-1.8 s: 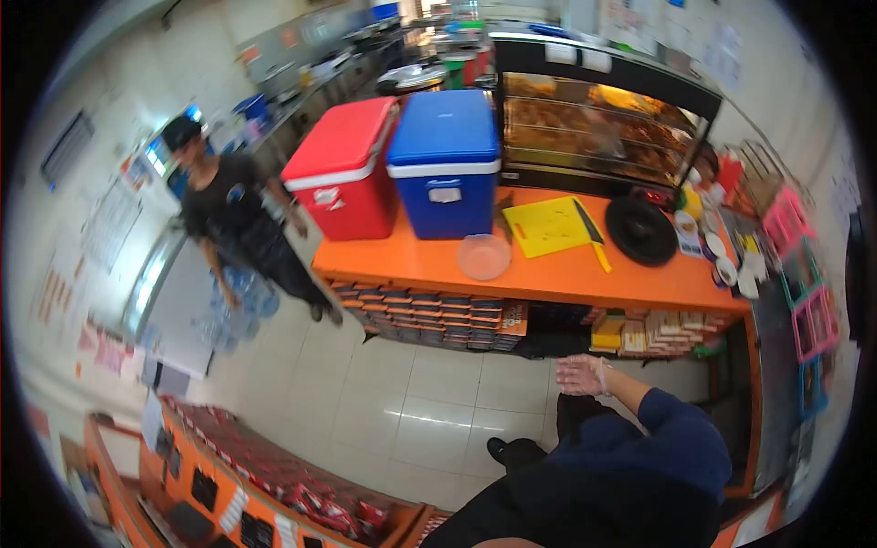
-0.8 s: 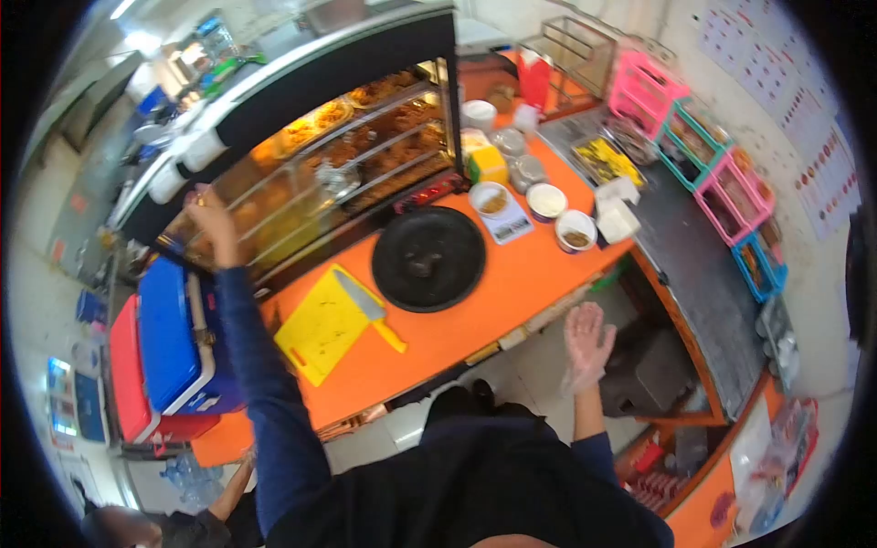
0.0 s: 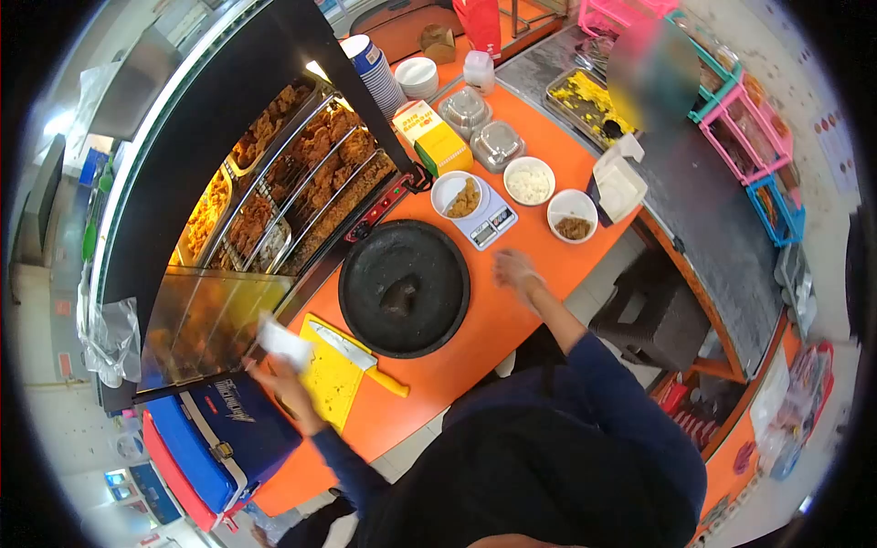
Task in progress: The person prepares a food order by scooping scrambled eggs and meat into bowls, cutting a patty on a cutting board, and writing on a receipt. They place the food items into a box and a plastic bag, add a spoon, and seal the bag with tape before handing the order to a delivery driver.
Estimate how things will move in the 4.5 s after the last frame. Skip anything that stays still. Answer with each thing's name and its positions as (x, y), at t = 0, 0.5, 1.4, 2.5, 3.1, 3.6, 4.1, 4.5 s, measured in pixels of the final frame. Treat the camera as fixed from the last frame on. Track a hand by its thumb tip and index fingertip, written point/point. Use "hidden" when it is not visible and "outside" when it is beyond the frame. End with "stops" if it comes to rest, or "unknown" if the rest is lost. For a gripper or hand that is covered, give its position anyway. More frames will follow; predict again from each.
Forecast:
white paper receipt: (284, 342) (442, 281) (520, 87) (570, 71) (556, 72) (550, 73) (574, 119) (566, 139)
divided bowl insert with fried chicken: (456, 196) (464, 190) (537, 162) (525, 181) stops
black serving scoop: (611, 130) (611, 130) (611, 130) (593, 100) (582, 92) (602, 123) (634, 127) (608, 207)
left hand: (279, 354)/(252, 354) (434, 307)/(419, 296) (545, 146)/(485, 113) (579, 125)/(523, 106) (568, 124)/(514, 112) (561, 124)/(506, 114) (575, 167)/(521, 153) (563, 185)/(512, 169)
right hand: (497, 250)/(496, 252) (485, 192)/(482, 188) (521, 180)/(506, 165) (597, 108)/(591, 83) (585, 101)/(587, 79) (602, 122)/(605, 116) (631, 121)/(640, 133) (615, 215)/(614, 193)

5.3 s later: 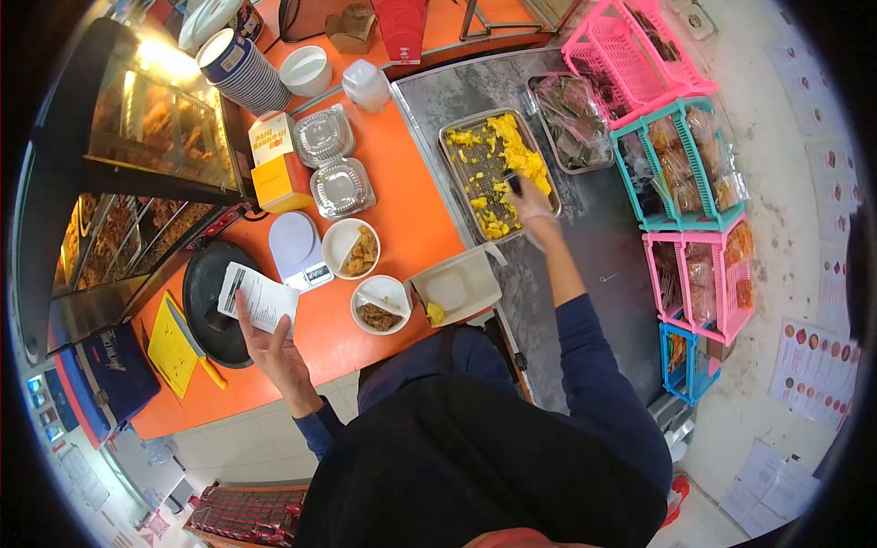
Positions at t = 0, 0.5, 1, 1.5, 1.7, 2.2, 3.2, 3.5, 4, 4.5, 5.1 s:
white paper receipt: (259, 299) (282, 260) (274, 266) (261, 319) (251, 347) (218, 386) (223, 382) (321, 343) (552, 204) (584, 239) (520, 257)
black serving scoop: (513, 181) (519, 190) (501, 201) (510, 215) (501, 212) (373, 299) (504, 231) (489, 169) stops
left hand: (288, 315)/(243, 288) (309, 276)/(265, 250) (304, 282)/(257, 256) (292, 332)/(245, 307) (281, 361)/(234, 338) (244, 400)/(205, 375) (247, 402)/(206, 363) (381, 377)/(340, 333) (575, 245)/(566, 206) (586, 277)/(587, 219) (525, 302)/(511, 223)
right hand: (511, 192)/(522, 174) (515, 207)/(527, 178) (506, 204)/(520, 189) (511, 215)/(520, 201) (490, 208)/(497, 214) (368, 298)/(377, 296) (480, 246)/(479, 255) (535, 198)/(573, 186) (553, 320)/(581, 289) (624, 204)/(632, 194) (593, 208)/(596, 208)

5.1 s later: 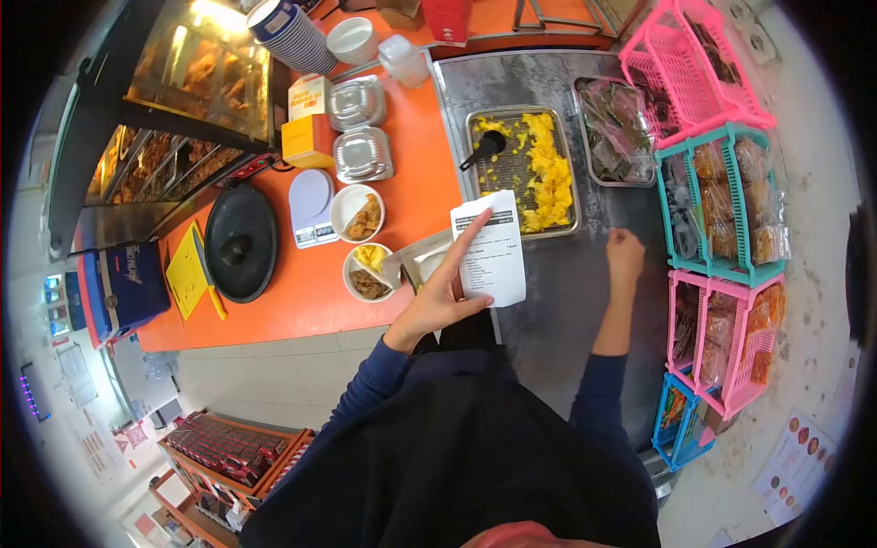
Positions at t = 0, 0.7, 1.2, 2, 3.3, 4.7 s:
white paper receipt: (489, 249) (209, 311) (225, 292) (344, 232) (257, 258) (486, 376)
divided bowl insert with fried chicken: (358, 214) (358, 214) (358, 214) (358, 214) (358, 214) (526, 388)
paper bowl of rice: (359, 215) (359, 215) (359, 215) (359, 215) (359, 215) (523, 384)
small clear packet of green garnish: hidden hidden hidden hidden (299, 224) (525, 368)
left hand: (486, 300)/(484, 210) (234, 350)/(196, 284) (244, 340)/(212, 261) (366, 291)/(326, 195) (258, 256)/(253, 234) (506, 366)/(501, 354)
right hand: (615, 226)/(620, 227) (393, 277)/(388, 284) (373, 313)/(375, 324) (615, 146)/(622, 145) (381, 291)/(390, 296) (603, 422)/(596, 415)

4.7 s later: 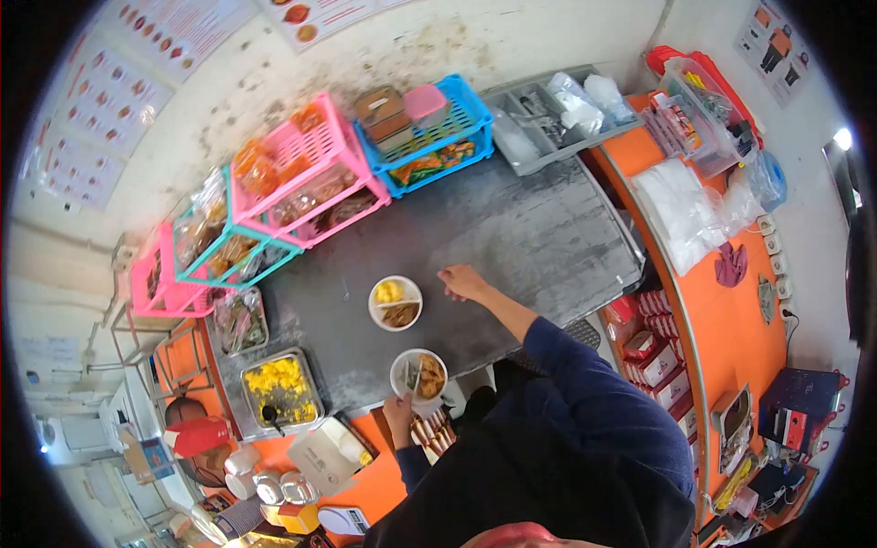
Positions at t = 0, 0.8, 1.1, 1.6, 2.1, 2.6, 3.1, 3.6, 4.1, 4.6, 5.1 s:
white paper receipt: (426, 406) (466, 306) (438, 304) (436, 303) (443, 303) (453, 327) hidden hidden hidden hidden hidden
divided bowl insert with fried chicken: (418, 375) (414, 350) (414, 350) (414, 350) (414, 350) (414, 350) (414, 350) hidden hidden hidden hidden
paper bowl of rice: (418, 377) (416, 351) (416, 351) (416, 351) (416, 351) (416, 351) (416, 351) hidden hidden hidden hidden
small clear packet of green garnish: (410, 373) (405, 348) (405, 348) (405, 348) (405, 348) (405, 348) hidden hidden hidden hidden hidden
left hand: (407, 393)/(403, 396) (463, 318)/(431, 290) (408, 387)/(379, 378) (417, 499)/(398, 502) (425, 533)/(414, 531) outside (407, 544)/(405, 542) (340, 525)/(337, 524) outside outside outside
right hand: (444, 269)/(445, 276) (464, 308)/(464, 299) (429, 298)/(431, 281) (437, 313)/(424, 301) (452, 315)/(448, 308) (448, 337)/(444, 320) (304, 317)/(294, 313) (246, 310)/(241, 307) outside outside outside

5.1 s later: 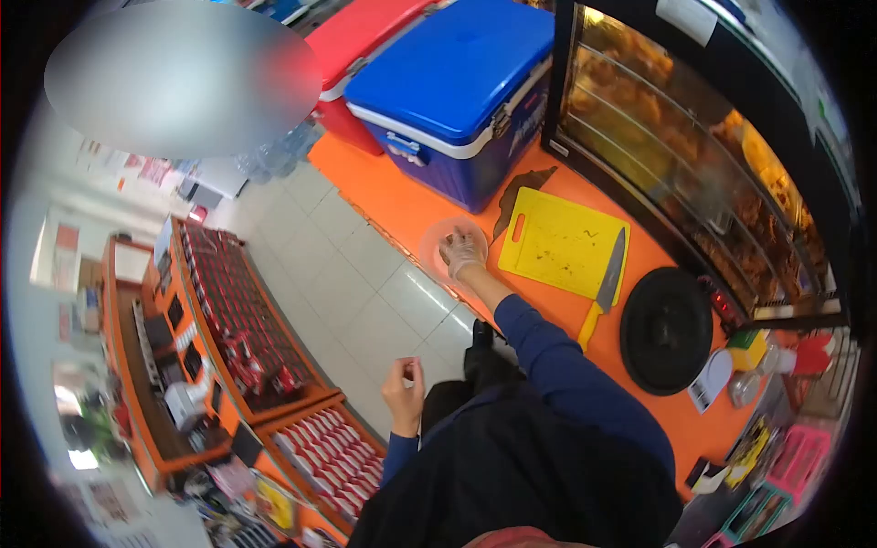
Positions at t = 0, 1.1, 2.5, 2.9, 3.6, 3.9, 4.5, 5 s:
yellow-handled knife: (606, 288) (606, 288) (612, 280) (607, 277) (580, 253) (595, 258) (590, 258) (599, 265)
round brown patty: (454, 247) (455, 241) (590, 256) stops
left hand: (422, 360)/(420, 361) (435, 237)/(431, 242) (582, 214)/(577, 213) (604, 211)/(603, 209) (617, 200)/(619, 201) (631, 230)/(635, 227) (628, 235)/(638, 227) (635, 242)/(645, 234)
right hand: (452, 255)/(441, 235) (453, 227)/(450, 230) (597, 300)/(615, 290) (589, 300)/(601, 295) (559, 290)/(570, 275) (581, 284)/(594, 272) (574, 285)/(587, 273) (576, 291)/(593, 281)

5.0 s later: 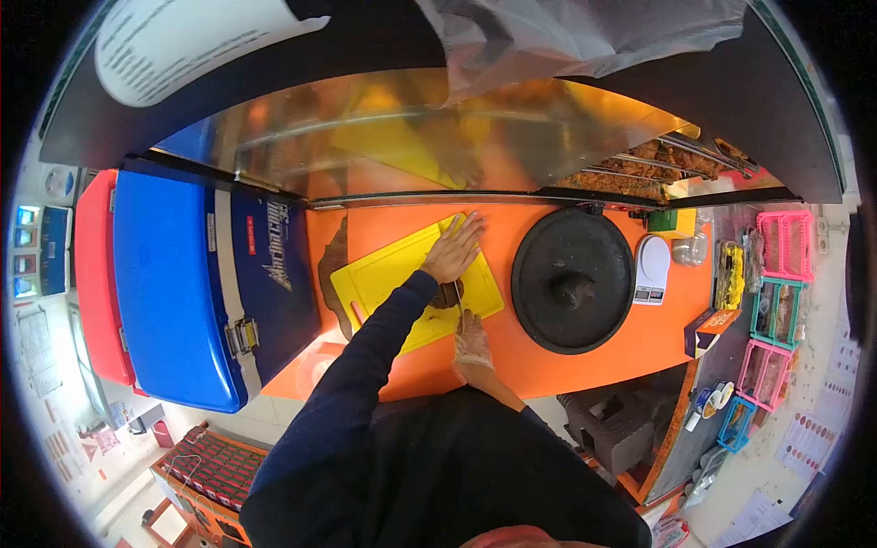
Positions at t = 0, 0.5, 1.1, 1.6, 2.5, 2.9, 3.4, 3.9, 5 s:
yellow-handled knife: (458, 295) (440, 295) (449, 283) (493, 300) stops
round brown patty: (447, 290) (447, 290) (447, 290) (447, 290) (447, 290) (479, 323) (718, 378) (712, 326) hidden
left hand: (478, 246)/(484, 223) (459, 244)/(468, 217) (426, 238)/(425, 206) (330, 395)/(316, 367) (341, 396)/(335, 371) (345, 404)/(343, 380) (506, 390)/(500, 371) (614, 380)/(609, 367) (743, 363)/(751, 345)
right hand: (454, 345)/(463, 313) (445, 344)/(447, 314) (459, 325)/(468, 307) (446, 304)/(468, 282) (436, 294)/(441, 275) (488, 318)/(478, 305) (715, 373)/(726, 365) (716, 331)/(720, 318) (760, 357)/(767, 343)

